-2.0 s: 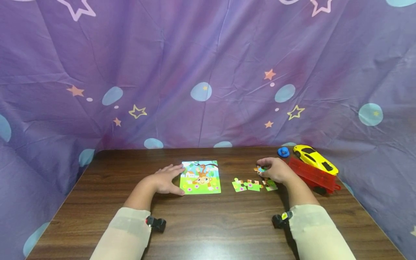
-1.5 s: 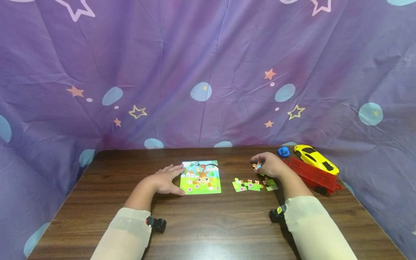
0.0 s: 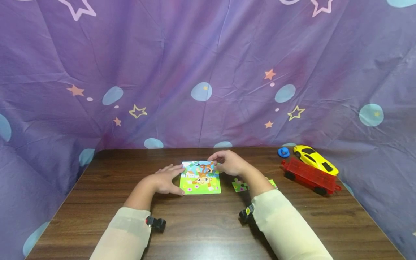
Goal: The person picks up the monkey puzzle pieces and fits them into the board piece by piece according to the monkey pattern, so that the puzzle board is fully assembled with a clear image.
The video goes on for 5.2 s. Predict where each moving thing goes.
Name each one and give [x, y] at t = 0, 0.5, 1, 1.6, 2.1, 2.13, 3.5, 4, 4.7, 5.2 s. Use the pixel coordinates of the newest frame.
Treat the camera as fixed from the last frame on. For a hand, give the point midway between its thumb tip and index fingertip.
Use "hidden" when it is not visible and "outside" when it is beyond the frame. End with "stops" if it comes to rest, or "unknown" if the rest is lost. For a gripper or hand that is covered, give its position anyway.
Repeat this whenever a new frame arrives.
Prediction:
right hand: [218, 164] [215, 170] [214, 175] [213, 175] [213, 175] [213, 175] [217, 174] [237, 173] [243, 183] [243, 184]

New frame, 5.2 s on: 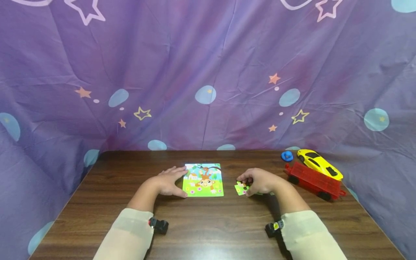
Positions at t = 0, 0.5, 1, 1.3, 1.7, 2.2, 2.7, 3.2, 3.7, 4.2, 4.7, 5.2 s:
green corner puzzle piece with pink flower: [241, 188] [223, 180] [196, 179] [190, 178] [189, 184] [190, 186] stops
right hand: [246, 187] [230, 179] [206, 178] [199, 177] [198, 185] [199, 185] [198, 185] [199, 185] [199, 185] [216, 174] [251, 175] [258, 183]

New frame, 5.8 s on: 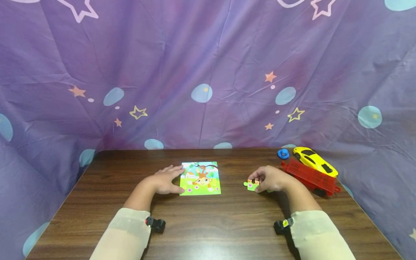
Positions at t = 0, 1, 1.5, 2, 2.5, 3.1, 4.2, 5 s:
green edge puzzle piece with pink flower: [252, 186] [221, 183] [204, 185] [199, 185] [199, 187] stops
right hand: [257, 185] [228, 177] [211, 178] [205, 179] [207, 185] [207, 186] [232, 173] [268, 173]

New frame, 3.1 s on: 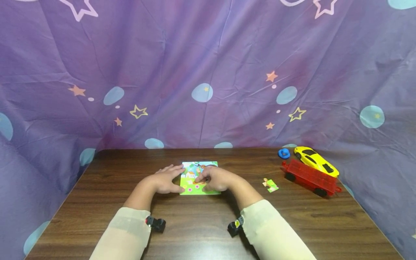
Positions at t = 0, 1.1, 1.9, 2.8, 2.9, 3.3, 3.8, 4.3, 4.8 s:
green corner puzzle piece with orange tab: [271, 185] [271, 185] [271, 185] [270, 185] [270, 185] [269, 185] [243, 180] [220, 175] [209, 179]
right hand: [207, 186] [232, 173] [269, 173] [274, 183] [274, 183] [273, 184] [248, 178] [226, 174] [215, 178]

